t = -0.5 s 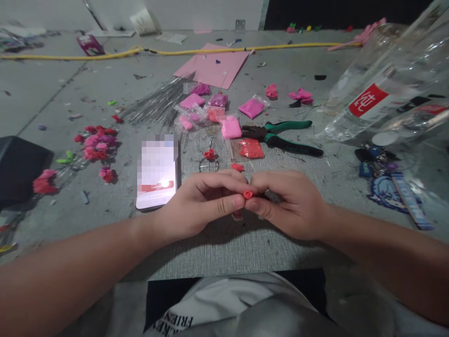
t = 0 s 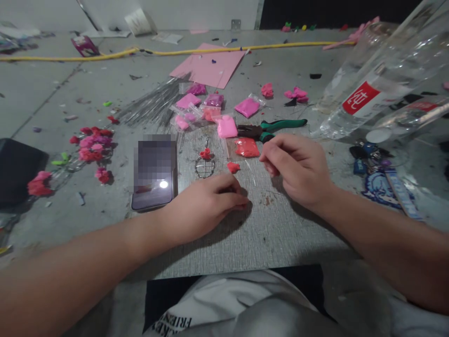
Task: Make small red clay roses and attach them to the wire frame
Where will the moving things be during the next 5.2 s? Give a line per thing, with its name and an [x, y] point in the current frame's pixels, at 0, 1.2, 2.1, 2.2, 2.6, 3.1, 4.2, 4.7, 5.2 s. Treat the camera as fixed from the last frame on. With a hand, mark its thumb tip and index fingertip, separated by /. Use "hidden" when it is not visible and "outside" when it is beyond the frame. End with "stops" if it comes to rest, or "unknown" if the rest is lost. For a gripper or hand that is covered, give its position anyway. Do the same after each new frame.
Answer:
red clay lump: [234, 168] [230, 179] [236, 189] [234, 185] [241, 178] [239, 177] [235, 178] stops
left hand: [238, 205]/[250, 206] [231, 189]/[231, 167] [244, 194]/[243, 194] [242, 189]/[240, 187] [236, 187]/[243, 190] [236, 189]/[242, 189] [241, 193]/[244, 200] [238, 195]/[238, 200] [236, 200]/[230, 210]
right hand: [264, 146]/[264, 164] [236, 180]/[234, 180] [253, 178]/[257, 183] [265, 152]/[265, 165] [247, 161]/[248, 160] [247, 166]/[249, 167] [240, 199]/[225, 197] [242, 194]/[228, 195] [235, 200]/[236, 199]

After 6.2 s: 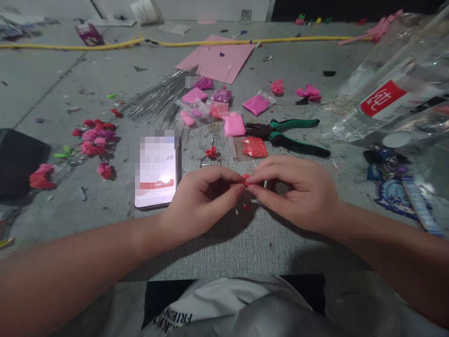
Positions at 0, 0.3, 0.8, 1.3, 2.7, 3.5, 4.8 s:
red clay lump: [246, 177] [246, 177] [245, 178] [249, 187] hidden [235, 187] [241, 173]
left hand: [245, 190]/[246, 187] [243, 188]/[242, 193] [241, 177]/[241, 182] [239, 185]/[242, 189] [239, 189]/[246, 188] [247, 192]/[243, 188] [245, 183]/[246, 173]
right hand: [251, 188]/[247, 189] [252, 186]/[250, 189] [252, 177]/[249, 178] [250, 179]/[250, 182] [255, 166]/[259, 174] [249, 175]/[251, 174] [255, 179]/[242, 172]

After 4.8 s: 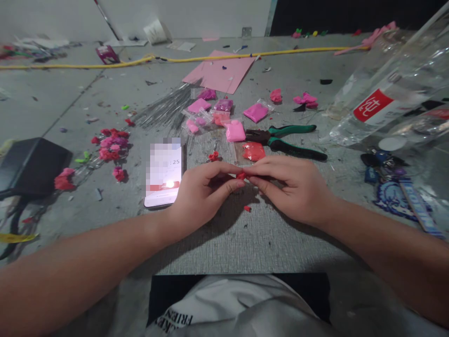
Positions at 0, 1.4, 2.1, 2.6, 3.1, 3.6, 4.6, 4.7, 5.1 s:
left hand: [245, 184]/[245, 175] [249, 185]/[246, 183] [250, 186]/[246, 184] [245, 183]/[246, 177] [243, 183]/[241, 177] [249, 186]/[248, 182] [246, 179]/[244, 174] [246, 180]/[243, 174] [248, 187]/[239, 182]
right hand: [254, 180]/[242, 174] [256, 175]/[255, 178] [252, 181]/[246, 182] [254, 165]/[250, 169] [250, 176]/[243, 168] [248, 182]/[246, 182] [251, 171]/[250, 164] [251, 170]/[247, 162] [251, 174]/[256, 172]

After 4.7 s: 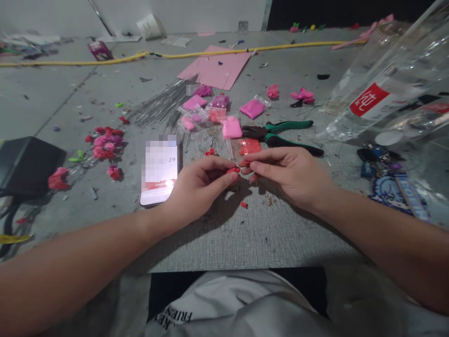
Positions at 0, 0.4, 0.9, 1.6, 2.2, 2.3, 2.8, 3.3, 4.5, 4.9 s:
small red clay rose: [244, 205] [244, 205] [244, 205] hidden hidden hidden hidden [243, 195] [236, 178] [238, 182]
small red clay petal: hidden hidden [248, 166] [238, 188] [239, 194] [238, 195] [250, 168] hidden [248, 195] [249, 188]
left hand: [241, 177]/[239, 171] [244, 183]/[235, 178] [240, 183]/[245, 184] [244, 185]/[241, 192] [244, 197]/[236, 200] [242, 198]/[234, 202] [244, 209]/[252, 199] [243, 200]/[246, 196] [238, 186]/[234, 177] [240, 190]/[241, 179]
right hand: [247, 166]/[243, 159] [246, 170]/[252, 169] [246, 167]/[244, 170] [243, 192]/[232, 190] [237, 197]/[238, 191] [235, 199]/[240, 189] [249, 165]/[252, 171] [269, 140]/[263, 163] [247, 200]/[236, 192] [249, 191]/[243, 187]

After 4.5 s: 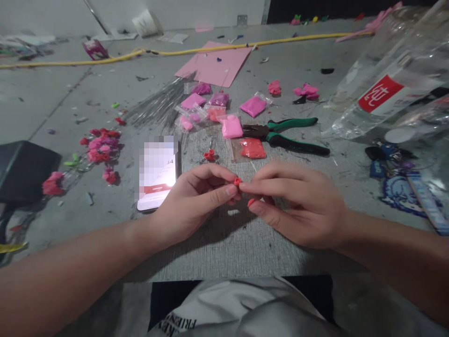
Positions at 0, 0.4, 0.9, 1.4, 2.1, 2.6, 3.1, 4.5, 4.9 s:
small red clay rose: [237, 183] [239, 187] [242, 190] [243, 192] [246, 202] [247, 210] hidden hidden [246, 213]
red clay lump: [235, 181] [235, 181] [235, 181] [235, 181] [235, 181] [235, 181] [235, 181] [239, 191] [235, 188]
small red clay petal: [251, 201] [252, 194] [250, 193] [247, 193] hidden hidden hidden hidden hidden
left hand: [240, 191]/[236, 181] [242, 196]/[243, 183] [242, 200]/[242, 191] [245, 204]/[245, 195] [245, 211]/[262, 201] [244, 220]/[267, 208] [240, 211]/[253, 207] [243, 195]/[239, 194] [233, 186]/[243, 181]
right hand: [250, 207]/[238, 198] [252, 197]/[245, 193] [250, 199]/[247, 199] [248, 199]/[248, 200] [246, 216]/[256, 206] [246, 219]/[258, 211] [249, 168]/[253, 172] [249, 191]/[254, 196] [253, 165]/[251, 175]

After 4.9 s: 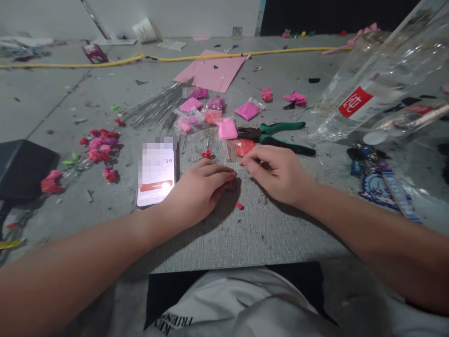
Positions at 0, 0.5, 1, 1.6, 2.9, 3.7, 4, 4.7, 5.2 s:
red clay lump: [230, 185] hidden hidden [231, 174] [231, 174] [231, 174] [231, 174] [231, 174] hidden
tiny red clay piece: hidden [236, 175] [238, 178] [231, 183] [237, 181] [233, 169] [230, 169] [230, 171] [236, 175]
left hand: [228, 183]/[238, 179] [235, 177]/[236, 181] [238, 183]/[237, 184] [234, 185]/[231, 193] [240, 184]/[237, 190] [236, 173]/[234, 177] [231, 170]/[230, 174] [231, 174]/[233, 180] [233, 180]/[237, 179]
right hand: [246, 163]/[245, 172] [240, 179]/[238, 186] [242, 181]/[242, 183] [241, 184]/[228, 187] [244, 181]/[235, 183] [240, 169]/[235, 172] [238, 182]/[236, 181] [238, 175]/[227, 175] [248, 171]/[240, 174]

